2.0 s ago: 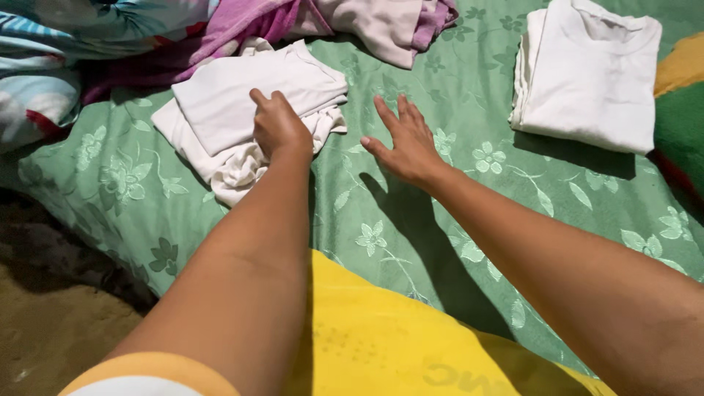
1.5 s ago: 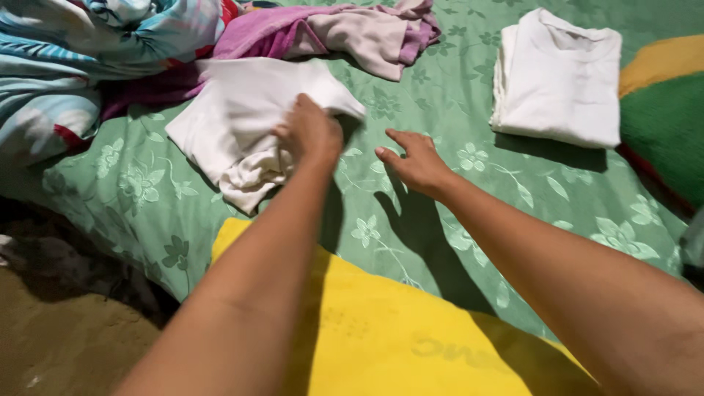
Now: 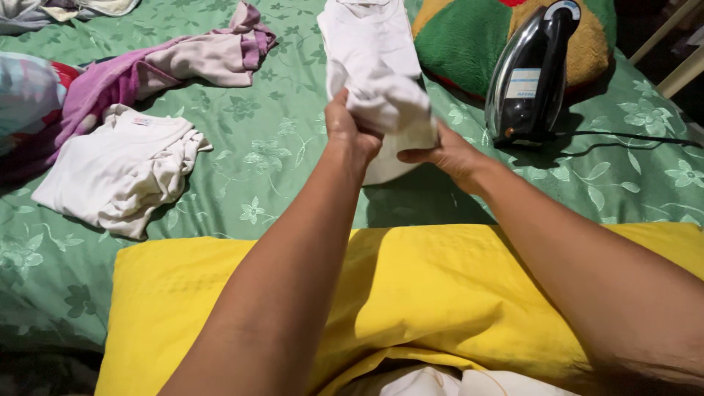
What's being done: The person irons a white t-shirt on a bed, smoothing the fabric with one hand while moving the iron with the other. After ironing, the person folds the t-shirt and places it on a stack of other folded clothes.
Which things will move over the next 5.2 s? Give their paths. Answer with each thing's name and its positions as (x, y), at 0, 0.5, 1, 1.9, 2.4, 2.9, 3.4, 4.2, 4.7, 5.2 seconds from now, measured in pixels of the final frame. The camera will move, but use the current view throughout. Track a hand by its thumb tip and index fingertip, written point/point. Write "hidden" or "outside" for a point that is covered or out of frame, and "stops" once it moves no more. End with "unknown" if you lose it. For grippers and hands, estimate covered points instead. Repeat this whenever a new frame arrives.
white t-shirt: (391, 121) (377, 138) (370, 163) (369, 171) (351, 144) (369, 174) (376, 177) (367, 180) (362, 195) (332, 158)
left hand: (344, 88)/(369, 80) (259, 118)/(269, 129) (336, 182)/(311, 163) (291, 197)/(295, 186) (268, 149)/(265, 143) (293, 178)/(287, 181) (284, 171)/(284, 163) (295, 162)/(288, 165) (285, 175)/(277, 191) (224, 130)/(229, 134)
right hand: (403, 154)/(412, 123) (438, 108)/(439, 114) (419, 179)/(426, 151) (450, 190)/(432, 166) (473, 131)/(460, 121) (454, 160)/(466, 170) (452, 167)/(456, 140) (448, 159)/(449, 145) (432, 183)/(442, 177) (444, 102)/(451, 99)

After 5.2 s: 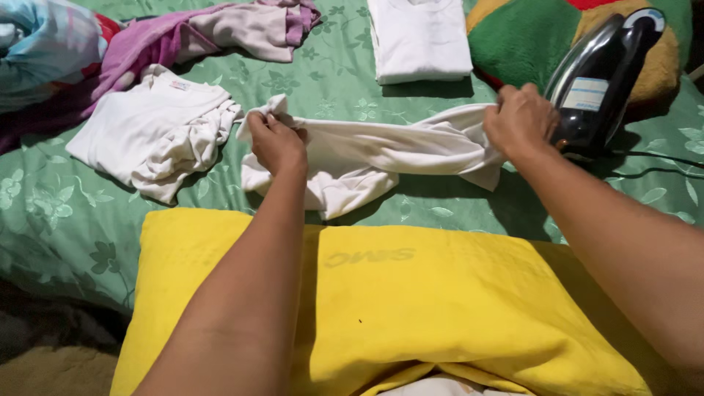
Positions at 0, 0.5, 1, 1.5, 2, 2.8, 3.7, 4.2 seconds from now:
white t-shirt: (374, 154) (379, 163) (398, 195) (389, 156) (390, 142) (408, 107) (416, 112) (387, 120)
left hand: (268, 114)/(272, 119) (323, 147)/(315, 145) (328, 175)/(321, 186) (291, 121)/(292, 120) (309, 114)/(302, 121) (383, 138)/(372, 126) (366, 159)/(372, 155) (359, 181)/(363, 177)
right hand: (495, 107)/(502, 106) (446, 169)/(447, 147) (475, 196)/(476, 197) (482, 122)/(483, 118) (490, 91)/(488, 93) (467, 118)/(469, 97) (470, 156)/(468, 143) (486, 178)/(476, 149)

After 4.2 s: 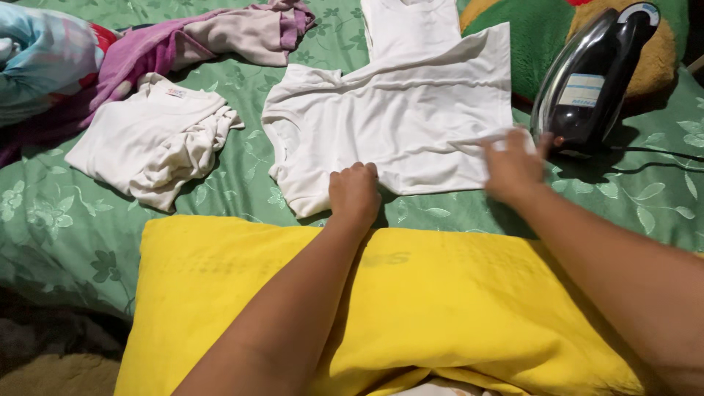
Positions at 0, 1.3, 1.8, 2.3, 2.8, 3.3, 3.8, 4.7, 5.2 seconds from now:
white t-shirt: (396, 123) (411, 127) (408, 130) (405, 100) (403, 115) (400, 118) (406, 119) (417, 132) (414, 121)
left hand: (368, 184)/(373, 181) (340, 182)/(332, 187) (316, 154)/(298, 142) (325, 132)/(318, 120) (331, 172)/(330, 168) (306, 177)/(292, 176) (330, 179)/(330, 163) (323, 121)/(305, 111) (340, 113)/(311, 86)
right hand: (497, 180)/(487, 151) (438, 153)/(454, 178) (474, 134)/(487, 129) (454, 123)/(457, 99) (361, 203)/(347, 176) (365, 197)/(369, 189) (437, 164)/(427, 152) (485, 124)/(498, 117) (472, 113)/(469, 104)

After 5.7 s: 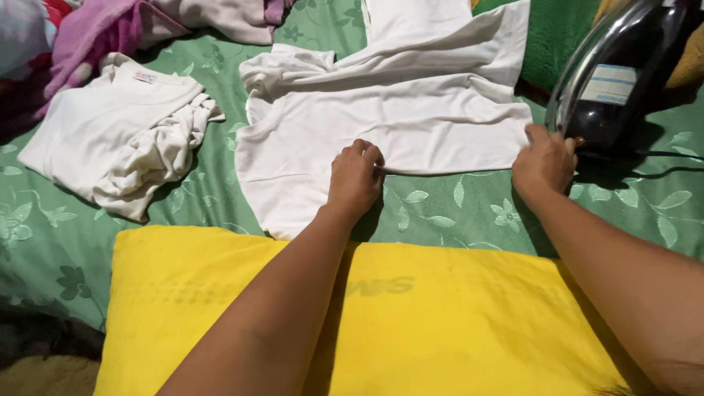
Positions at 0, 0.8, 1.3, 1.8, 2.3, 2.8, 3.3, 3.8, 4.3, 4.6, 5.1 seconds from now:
white t-shirt: (385, 113) (399, 117) (405, 126) (410, 118) (385, 118) (389, 120) (390, 116) (399, 117) (397, 118) (388, 116) (386, 125)
left hand: (384, 171)/(381, 161) (384, 190)/(385, 180) (402, 192)/(403, 183) (385, 189)/(396, 171) (336, 185)/(323, 153) (257, 171)/(256, 152) (256, 171)/(234, 162) (270, 151)/(264, 138) (293, 164)/(262, 124) (353, 170)/(329, 146) (425, 192)/(426, 184)
right hand: (526, 147)/(526, 128) (515, 128)/(512, 120) (532, 114)/(527, 106) (489, 159)/(493, 133) (412, 197)/(411, 170) (391, 178)/(384, 168) (325, 189)/(337, 195) (372, 177)/(366, 156) (372, 183)/(372, 148) (444, 168)/(454, 141) (519, 178)/(522, 173)

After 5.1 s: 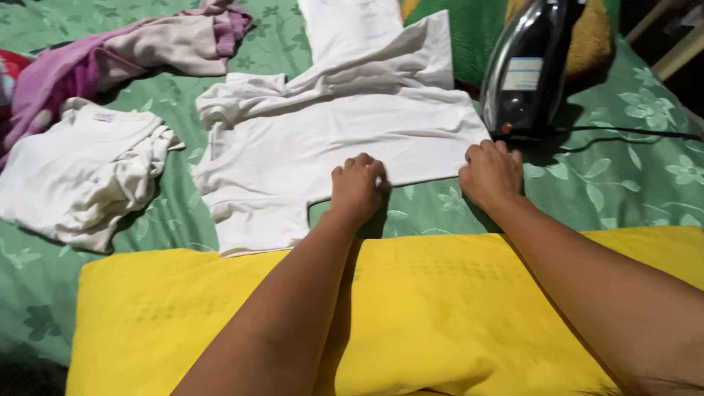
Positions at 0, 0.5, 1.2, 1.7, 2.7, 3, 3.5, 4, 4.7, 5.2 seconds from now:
white t-shirt: (341, 132) (352, 128) (338, 130) (362, 123) (333, 137) (327, 138) (327, 135) (336, 133) stops
black and chrome clothes iron: (528, 68) (528, 68) (528, 68) (540, 60) (460, 109) (459, 124) (405, 125) (453, 124) (406, 125) (488, 122)
left hand: (382, 188)/(383, 181) (389, 181)/(385, 176) (416, 170)/(411, 155) (461, 130)/(450, 99) (404, 204)/(403, 198) (387, 180)/(383, 166) (376, 183)/(323, 148) (357, 183)/(315, 158) stops
right hand: (467, 167)/(470, 162) (458, 137)/(467, 135) (455, 126)/(455, 108) (537, 79)/(582, 42) (465, 81)/(482, 52) (459, 94)/(474, 69) (392, 94)/(403, 84) (450, 88)/(475, 77) (396, 88)/(418, 87) (491, 78)/(510, 87)

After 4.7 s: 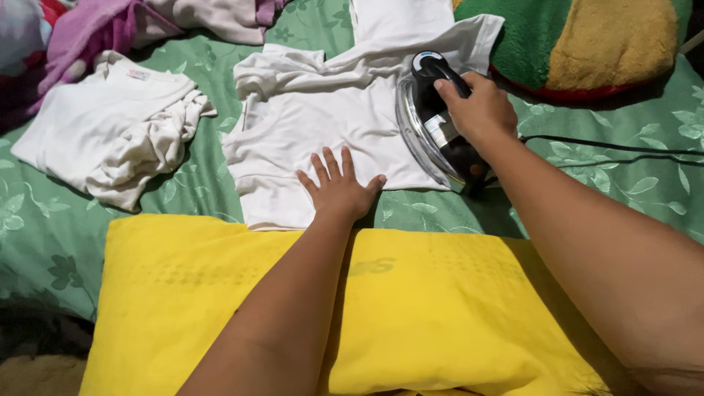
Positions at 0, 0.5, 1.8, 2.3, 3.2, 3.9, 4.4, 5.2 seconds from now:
black and chrome clothes iron: (443, 124) (528, 129) (468, 136) (355, 143) (294, 149) (327, 134) (303, 138) (382, 126)
left hand: (383, 178)/(342, 148) (381, 180)/(342, 148) (258, 175)/(254, 165) (251, 171)/(242, 157) (227, 171)/(210, 169) (247, 169)/(241, 148) (240, 169)/(231, 148) (267, 170)/(240, 150)
right hand: (439, 84)/(459, 85) (538, 84)/(555, 95) (460, 101)/(489, 126) (329, 117)/(362, 124) (264, 122)/(302, 132) (299, 101)/(332, 111) (273, 113)/(303, 122) (364, 95)/(391, 89)

